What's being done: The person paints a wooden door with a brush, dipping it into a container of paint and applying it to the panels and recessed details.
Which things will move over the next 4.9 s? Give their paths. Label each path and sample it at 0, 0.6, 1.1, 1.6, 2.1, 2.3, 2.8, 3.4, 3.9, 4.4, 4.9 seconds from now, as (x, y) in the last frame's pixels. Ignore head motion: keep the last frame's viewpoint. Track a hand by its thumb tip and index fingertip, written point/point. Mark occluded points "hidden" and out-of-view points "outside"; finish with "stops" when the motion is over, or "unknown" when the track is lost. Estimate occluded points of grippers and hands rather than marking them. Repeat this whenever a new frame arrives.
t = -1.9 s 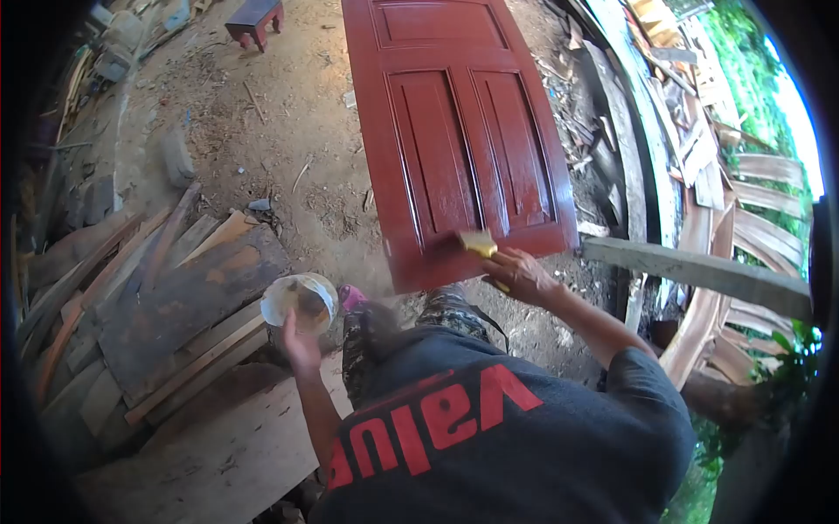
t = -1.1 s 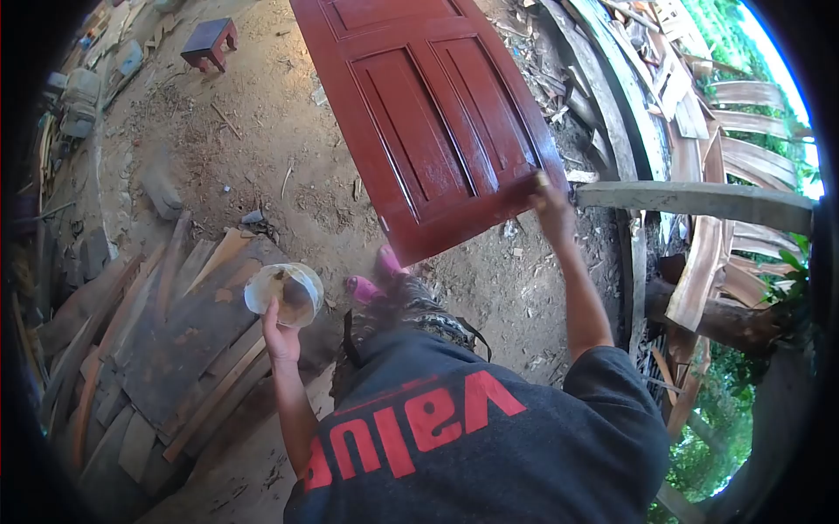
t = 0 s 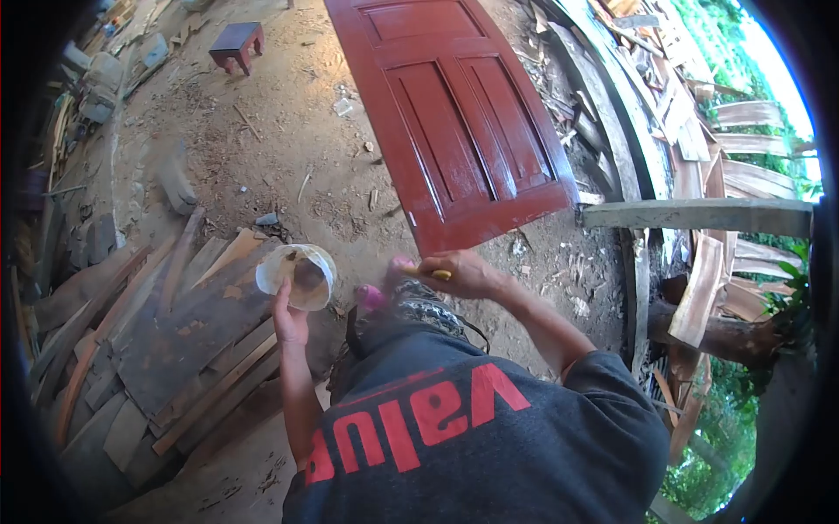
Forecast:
yellow-handled paintbrush: (417, 270) (450, 248) (387, 66) (410, 104) (458, 150) (485, 157) (479, 129) (482, 48) (527, 84) (562, 158) (523, 42)
white plastic paint container: (296, 276) (268, 284) (258, 156) (280, 112) (303, 32) (309, 29) (345, 28) (359, 27) (357, 23) (366, 26) (385, 21)
left hand: (281, 283)/(286, 270) (254, 289)/(260, 274) (246, 151)/(252, 150) (271, 106)/(277, 108) (297, 22)/(304, 27) (305, 20)/(310, 25) (341, 16)/(346, 22) (355, 14)/(360, 21) (355, 11)/(358, 19) (364, 14)/(368, 22) (384, 10)/(386, 16)
right hand: (427, 282)/(422, 274) (466, 285)/(465, 280) (396, 93)/(397, 86) (416, 104)/(418, 107) (479, 155)/(474, 161) (490, 155)/(488, 162) (487, 135)/(486, 139) (487, 51)/(488, 54) (531, 85)/(533, 90) (572, 165)/(570, 168) (530, 44)/(530, 47)

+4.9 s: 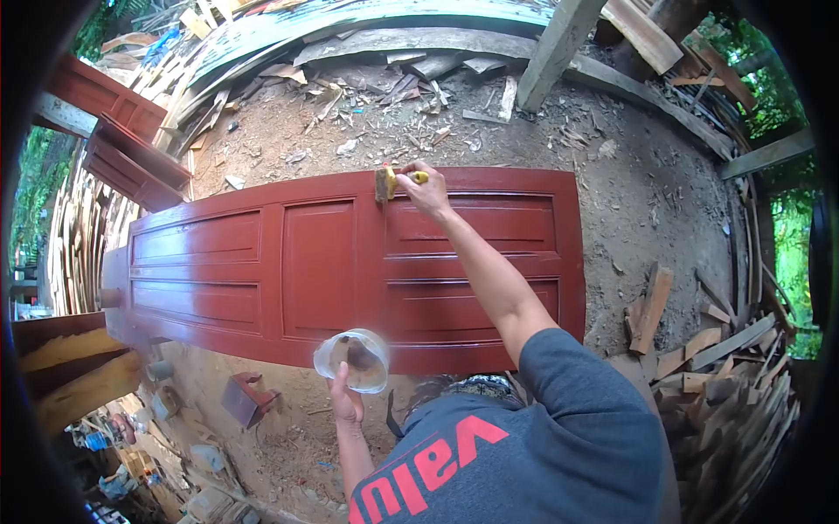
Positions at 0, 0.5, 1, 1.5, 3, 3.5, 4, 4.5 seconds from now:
yellow-handled paintbrush: (395, 182) (616, 178) (597, 297) (570, 339) (298, 356) (316, 337) (312, 378) (308, 352)
white plastic paint container: (351, 360) (367, 353) (382, 339) (335, 366) hidden (271, 434) (275, 432) (279, 423)
left hand: (341, 366)/(336, 349) (357, 356)/(353, 340) (373, 340)/(368, 321) (323, 370)/(320, 350) unknown
right hand: (399, 175)/(402, 174) (611, 171)/(618, 171) (602, 318)/(605, 310) (572, 337)/(577, 337) (300, 363)/(303, 358) (312, 333)/(319, 333) (309, 369)/(315, 368) (310, 354)/(317, 349)

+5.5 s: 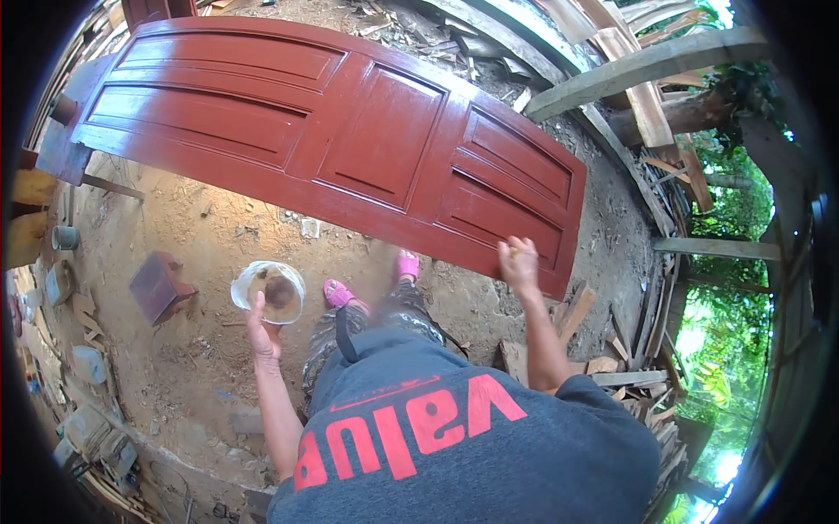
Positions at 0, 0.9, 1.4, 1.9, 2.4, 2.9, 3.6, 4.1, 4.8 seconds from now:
yellow-handled paintbrush: (506, 250) (465, 242) (435, 184) (412, 184) (450, 50) (511, 79) (517, 77) (345, 2) (361, 11)
white plastic paint container: (267, 291) (256, 299) (240, 303) (246, 227) (259, 198) (266, 191) (219, 167) (189, 165) (195, 160)
left hand: (260, 297)/(258, 283) (246, 305)/(240, 289) (229, 310)/(229, 299) (234, 229)/(235, 223) (248, 193)/(249, 195) (257, 186)/(257, 189) (207, 162)/(211, 163) (178, 161)/(181, 162) (184, 156)/(189, 156)
right hand: (501, 245)/(506, 246) (455, 233)/(460, 235) (442, 174)/(444, 174) (426, 177)/(420, 173) (447, 50)/(449, 53) (508, 79)/(511, 80) (509, 75)/(512, 78) outside/(343, 2) (347, 25)/(352, 25)

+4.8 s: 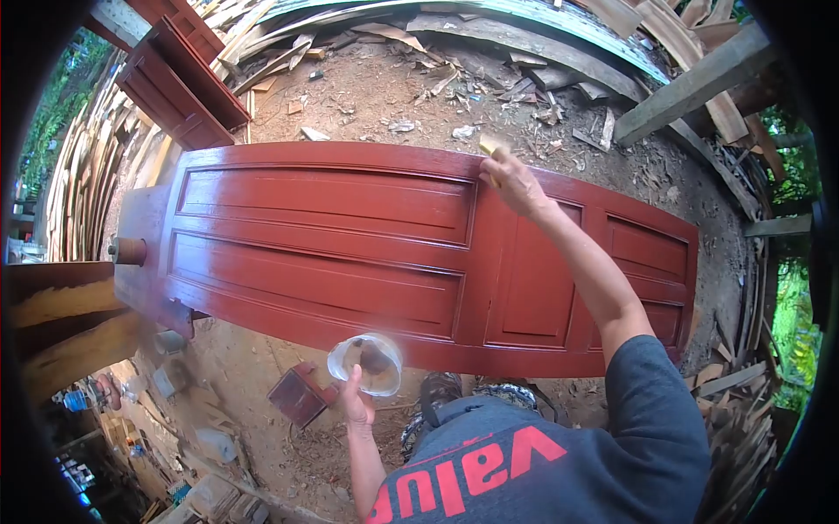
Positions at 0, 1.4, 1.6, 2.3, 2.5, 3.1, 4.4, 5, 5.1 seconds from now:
yellow-handled paintbrush: (492, 149) (500, 209) (482, 331) (515, 343) (521, 357) (456, 250) (425, 346) (444, 371) (542, 388)
white plastic paint container: (364, 364) (362, 362) (357, 368) (385, 403) (388, 408) (344, 389) (272, 336) (255, 342) (264, 341)
left hand: (355, 370)/(349, 353) (350, 366)/(348, 350) (348, 372)/(344, 355) (377, 410)/(375, 392) (379, 415)/(375, 396) (331, 395)/(330, 375) (258, 338)/(265, 321) (243, 347)/(253, 332) (250, 347)/(259, 329)
right hand: (482, 174)/(488, 172) (494, 230)/(501, 226) (472, 365)/(483, 360) (534, 341)/(529, 341) (545, 344)/(540, 345) (452, 272)/(458, 259) (414, 353)/(420, 353) (464, 372)/(464, 369) (563, 389)/(563, 386)

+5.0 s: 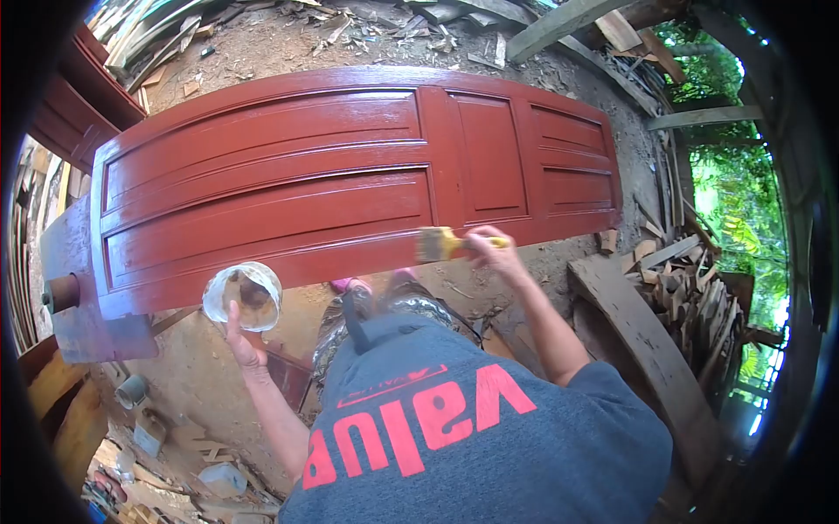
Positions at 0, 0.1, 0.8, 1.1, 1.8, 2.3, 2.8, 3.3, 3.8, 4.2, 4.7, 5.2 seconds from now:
yellow-handled paintbrush: (451, 244) (533, 243) (418, 255) (295, 237) (201, 242) (312, 179) (390, 104) (262, 123) (254, 97) (291, 55) (117, 128) (257, 78)
white plastic paint container: (243, 296) (252, 290) (257, 320) (205, 314) (146, 281) (147, 268) (147, 262) (159, 253) (143, 265) (122, 277) (96, 290) (93, 299)
left hand: (232, 305)/(234, 289) (242, 299)/(240, 282) (245, 332)/(247, 310) (191, 324)/(199, 306) (131, 285)/(141, 273) (132, 272)/(141, 261) (130, 266)/(140, 256) (142, 256)/(151, 247) (130, 267)/(136, 256) (111, 280)/(117, 269) (88, 293)/(93, 283) (85, 302)/(90, 292)
right hand: (473, 235)/(468, 236) (552, 235)/(549, 236) (409, 253)/(414, 251) (296, 242)/(302, 244) (203, 240)/(209, 239) (300, 170)/(314, 171) (381, 101)/(389, 105) (266, 118)/(270, 119) (249, 96)/(260, 95) (285, 45)/(292, 49) (109, 127)/(119, 127) (247, 77)/(262, 77)

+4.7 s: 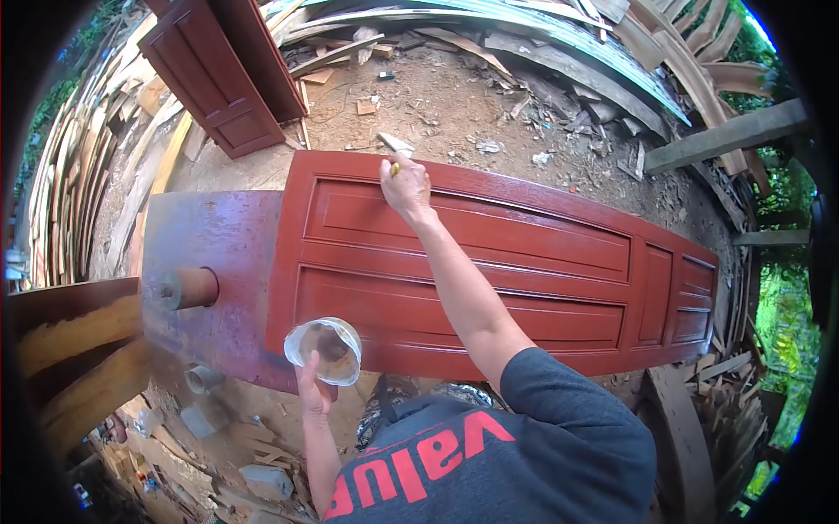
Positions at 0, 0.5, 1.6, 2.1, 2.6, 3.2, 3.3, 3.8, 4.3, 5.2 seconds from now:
yellow-handled paintbrush: (395, 168) (556, 199) (293, 178) (277, 213) (265, 215) (260, 311) (257, 365) (341, 368) (335, 348) (405, 324)
white plastic paint container: (324, 350) (292, 346) hidden (251, 362) (245, 379) (239, 387) (234, 388) (240, 383) (250, 374) (256, 347)
left hand: (314, 354)/(308, 334) (281, 348)/(279, 331) unknown
right hand: (385, 161)/(392, 164) (548, 193)/(556, 197) (289, 194)/(297, 186) (274, 231)/(281, 223) (267, 239)/(272, 231) (269, 335)/(267, 332) (267, 382)/(266, 377) (346, 362)/(349, 360) (356, 355)/(353, 347) (418, 312)/(422, 315)

